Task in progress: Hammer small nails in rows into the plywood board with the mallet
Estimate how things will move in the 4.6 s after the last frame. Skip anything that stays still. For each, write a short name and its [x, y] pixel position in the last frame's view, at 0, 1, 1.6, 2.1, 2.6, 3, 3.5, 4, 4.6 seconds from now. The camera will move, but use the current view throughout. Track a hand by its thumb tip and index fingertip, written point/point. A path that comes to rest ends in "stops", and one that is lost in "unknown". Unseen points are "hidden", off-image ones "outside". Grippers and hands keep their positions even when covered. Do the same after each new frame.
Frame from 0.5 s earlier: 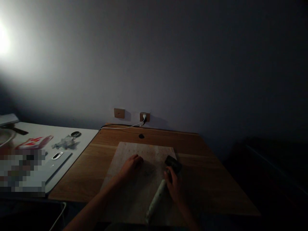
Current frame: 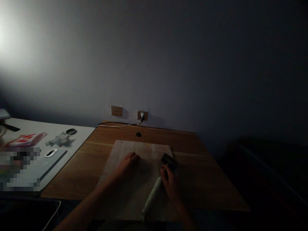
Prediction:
black-headed mallet with pale handle: [161, 176] [161, 179] [162, 178] [171, 176] [173, 176] [173, 176] [174, 174] [169, 170] [168, 169]
small nail: hidden hidden hidden [157, 149] [162, 149] stops
left hand: [136, 162]/[139, 162] [136, 163]/[138, 163] [136, 163]/[140, 162] [153, 151]/[157, 149] [158, 153]/[161, 152] [160, 153]/[163, 153] [159, 153]/[163, 152] [159, 153]/[163, 150] [159, 153]/[162, 149]
right hand: [161, 169]/[159, 166] [162, 170]/[159, 167] [162, 170]/[160, 168] [171, 167]/[173, 162] [173, 167]/[178, 165] [170, 167]/[176, 162] [169, 167]/[172, 164] [166, 160]/[168, 165] [165, 160]/[165, 164]

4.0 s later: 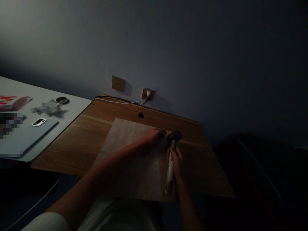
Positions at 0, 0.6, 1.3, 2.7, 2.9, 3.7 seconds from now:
left hand: [161, 137]/[166, 135] [161, 137]/[165, 134] [161, 138]/[165, 133] [155, 140]/[159, 138] [149, 148]/[149, 146] [154, 137]/[159, 133]

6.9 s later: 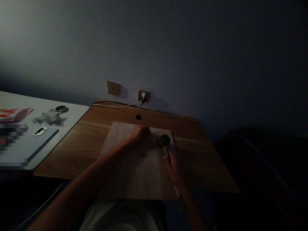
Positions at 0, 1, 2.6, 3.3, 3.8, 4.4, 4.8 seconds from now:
black-headed mallet with pale handle: [170, 163] [169, 160] [168, 164] [168, 165] [168, 164] [159, 149] [157, 148]
right hand: [165, 155]/[165, 151] [163, 152]/[162, 148] [163, 157]/[162, 152] [163, 157]/[163, 152] [162, 157]/[162, 152] [153, 143]/[152, 138] [151, 142]/[150, 138]

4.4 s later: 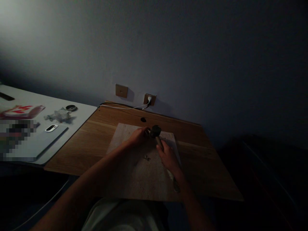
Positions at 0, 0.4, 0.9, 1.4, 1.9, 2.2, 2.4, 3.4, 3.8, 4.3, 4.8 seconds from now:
black-headed mallet with pale handle: [164, 152] [162, 151] [162, 152] [163, 154] [169, 167] stops
small nail: hidden hidden hidden hidden hidden hidden hidden hidden [154, 148] [151, 140] [148, 136]
left hand: [147, 137]/[151, 132] [147, 137]/[151, 130] [147, 136]/[150, 130] [146, 137]/[150, 130] [149, 163]/[152, 156] [151, 162]/[153, 157] [153, 160]/[153, 158] [151, 155]/[153, 158] [154, 160]/[155, 160] [145, 144]/[150, 146] [143, 139]/[147, 138]
right hand: [158, 145]/[156, 141] [156, 144]/[155, 140] [155, 144]/[155, 140] [157, 147]/[157, 143] [164, 159]/[163, 154] stops

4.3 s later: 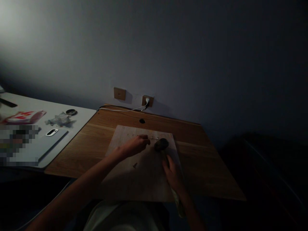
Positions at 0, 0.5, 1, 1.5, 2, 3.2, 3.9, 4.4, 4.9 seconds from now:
black-headed mallet with pale handle: [168, 167] [168, 168] [169, 167] [167, 166] [155, 149] [170, 165] [170, 166] [169, 165] [152, 150]
small nail: [149, 141] [146, 137] [143, 134] [143, 134] [141, 133] [142, 136] stops
small nail: hidden hidden [148, 157] [148, 157] [148, 157] hidden [137, 133] stops
left hand: [144, 145]/[149, 147] [142, 140]/[146, 139] [139, 136]/[143, 135] [139, 137]/[144, 135] [139, 137]/[143, 130] [149, 158]/[151, 157] [134, 136]/[137, 135] [134, 137]/[137, 135] [135, 137]/[138, 131]
right hand: [163, 159]/[161, 155] [163, 159]/[162, 155] [163, 159]/[162, 156] [161, 158]/[160, 155] [149, 143]/[148, 139] [164, 158]/[163, 153] [164, 159]/[163, 154] [163, 158]/[163, 152] [145, 144]/[144, 140]

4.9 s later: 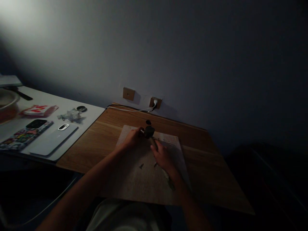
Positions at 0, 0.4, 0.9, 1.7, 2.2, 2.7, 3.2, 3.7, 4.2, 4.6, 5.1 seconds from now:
black-headed mallet with pale handle: [159, 152] [156, 151] [164, 158] [173, 171] [173, 171] [173, 171] [159, 152] [153, 149] [165, 161] [171, 169] [173, 171]
small nail: [155, 165] [155, 165] [155, 165] [160, 161] [141, 133] [140, 133] [139, 133] [138, 132] [139, 135] stops
left hand: [141, 137]/[144, 132] [140, 137]/[144, 131] [141, 138]/[144, 131] [157, 164]/[159, 165] [138, 134]/[140, 134] [137, 136]/[140, 135] [137, 136]/[140, 132] [136, 135]/[139, 131] [137, 147]/[142, 145] [142, 170]/[142, 171] [141, 174]/[140, 176]
right hand: [152, 145]/[150, 141] [150, 145]/[150, 139] [158, 152]/[157, 147] [168, 164]/[166, 157] [168, 163]/[167, 158] [168, 164]/[166, 157] [151, 146]/[149, 144] [146, 143]/[145, 141] [156, 155]/[154, 152] [162, 163]/[162, 157] [164, 166]/[163, 160]

